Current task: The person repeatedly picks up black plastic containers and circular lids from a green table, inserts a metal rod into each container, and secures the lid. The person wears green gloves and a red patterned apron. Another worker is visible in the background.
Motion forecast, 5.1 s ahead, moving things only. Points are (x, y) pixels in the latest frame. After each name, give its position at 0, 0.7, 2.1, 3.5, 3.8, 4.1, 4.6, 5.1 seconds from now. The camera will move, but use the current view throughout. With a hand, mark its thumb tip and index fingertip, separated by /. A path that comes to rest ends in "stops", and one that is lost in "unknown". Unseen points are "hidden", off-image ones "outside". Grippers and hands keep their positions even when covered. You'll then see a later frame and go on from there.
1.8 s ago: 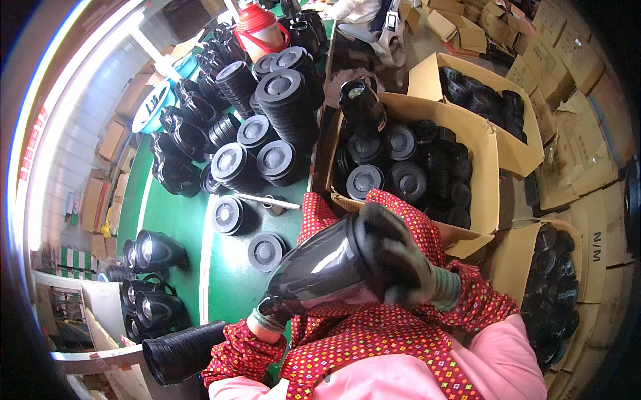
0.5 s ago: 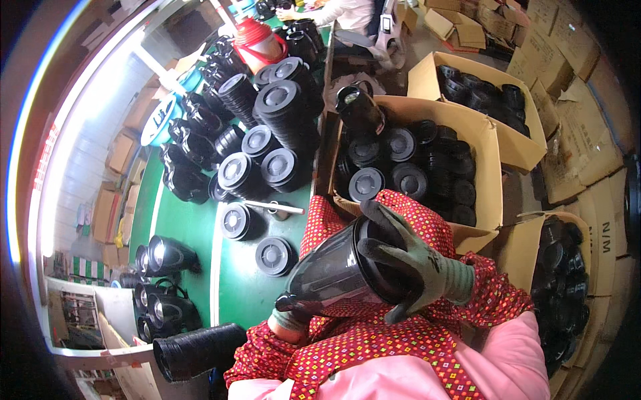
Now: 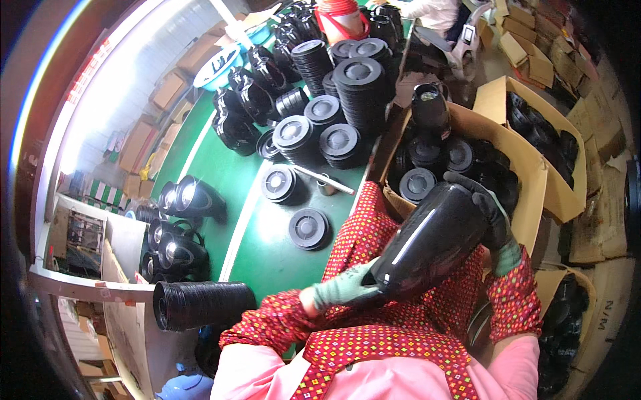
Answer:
glossy black plastic jug: (429, 243) (412, 262) stops
round black plastic lid: (469, 200) (411, 234) (414, 223) (416, 248) (413, 239) (416, 236) (415, 249) (406, 249)
metal rod tool with conical socket: (325, 182) (341, 180) (425, 200) (425, 216) (418, 212) (418, 210) (422, 216) (422, 213)
left hand: (384, 287)/(394, 266) (327, 186)/(336, 171) (409, 220)/(427, 239) (415, 205)/(427, 190) (410, 200)/(415, 187) (411, 206)/(415, 188) (417, 209)/(412, 208) (417, 216)/(418, 211)
right hand: (474, 198)/(444, 180) (408, 211)/(400, 182) (423, 243)/(418, 211) (440, 224)/(439, 198) (434, 220)/(429, 192) (435, 214)/(428, 190) (423, 231)/(430, 204) (417, 226)/(434, 203)

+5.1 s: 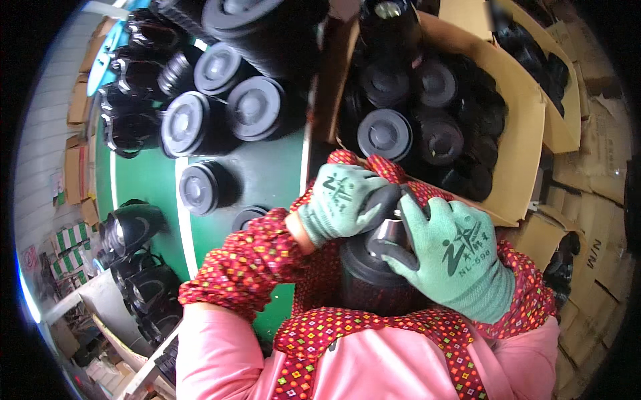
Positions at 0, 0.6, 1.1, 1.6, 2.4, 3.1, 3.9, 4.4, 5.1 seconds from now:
glossy black plastic jug: (379, 288) (371, 282) (298, 184) (106, 156) (123, 134) stops
round black plastic lid: (376, 258) (387, 234) hidden hidden hidden hidden hidden hidden hidden
metal rod tool with conical socket: (394, 222) (272, 159) (259, 173) stops
glossy black plastic jug: (133, 228) (133, 228) (133, 228) (133, 228) (128, 222) (235, 285) (242, 256) (244, 269) (302, 310)
round black plastic lid: (254, 106) (254, 106) (254, 106) (254, 106) (254, 106) (254, 106) (266, 93) (249, 252) (394, 260)
left hand: (385, 209)/(386, 195) (261, 163)/(250, 164) (275, 299)/(260, 277) (124, 156)/(126, 160) (144, 206)/(131, 215) (210, 316)/(166, 303) (256, 260)/(243, 223) (280, 258)/(264, 224) (255, 293)/(237, 286)
right hand: (387, 242)/(409, 200) (394, 276)/(390, 224) (352, 174)/(318, 162) (295, 247)/(282, 227) (296, 249)/(279, 237) (260, 257)/(248, 233) (258, 122)/(257, 74) (277, 272)/(247, 190) (387, 240)/(382, 190)

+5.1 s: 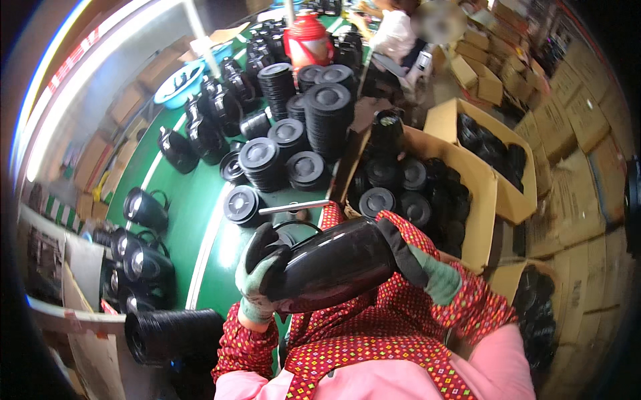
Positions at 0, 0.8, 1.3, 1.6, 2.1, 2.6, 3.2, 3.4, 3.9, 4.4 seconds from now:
metal rod tool with conical socket: (297, 209) (297, 209) (297, 209) (297, 209) (297, 209) (297, 209) (297, 209) (297, 209) (346, 208) (386, 217)
glossy black plastic jug: (329, 265) (350, 282) (331, 276) (355, 268) (369, 263) (370, 273) (394, 270) (382, 280) (397, 231) (397, 231)
round black plastic lid: (389, 246) (406, 273) (388, 273) (411, 262) (426, 248) (428, 253) (405, 226) (383, 240) (383, 231) (372, 224)
left hand: (288, 260)/(281, 244) (306, 260)/(304, 241) (304, 278)/(306, 254) (318, 260)/(308, 236) (320, 255)/(322, 243) (349, 276)/(352, 261) (344, 314)/(356, 297) (285, 231)/(287, 198) (329, 219)/(348, 190) (427, 252)/(431, 237)
right hand: (384, 232)/(379, 214) (393, 222)/(363, 234) (411, 267)/(394, 217) (409, 231)/(381, 224) (418, 235)/(400, 219) (408, 309)/(399, 235) (391, 228)/(375, 225) (369, 236)/(357, 241) (362, 204)/(357, 179) (376, 214)/(364, 220)

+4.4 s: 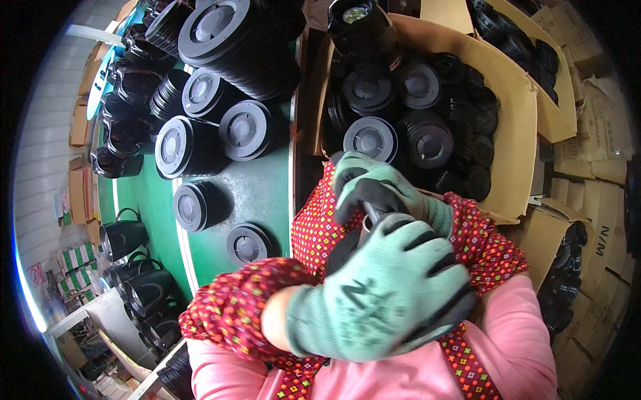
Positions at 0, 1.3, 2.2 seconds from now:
metal rod tool with conical socket: (379, 220) (375, 248) (392, 224)
round black plastic lid: (351, 250) (385, 273) (398, 261)
left hand: (443, 310)/(455, 280) (363, 247)/(376, 171) (362, 262)/(377, 234)
right hand: (359, 217)/(345, 214) (369, 219)/(360, 187) (318, 174)/(289, 182)

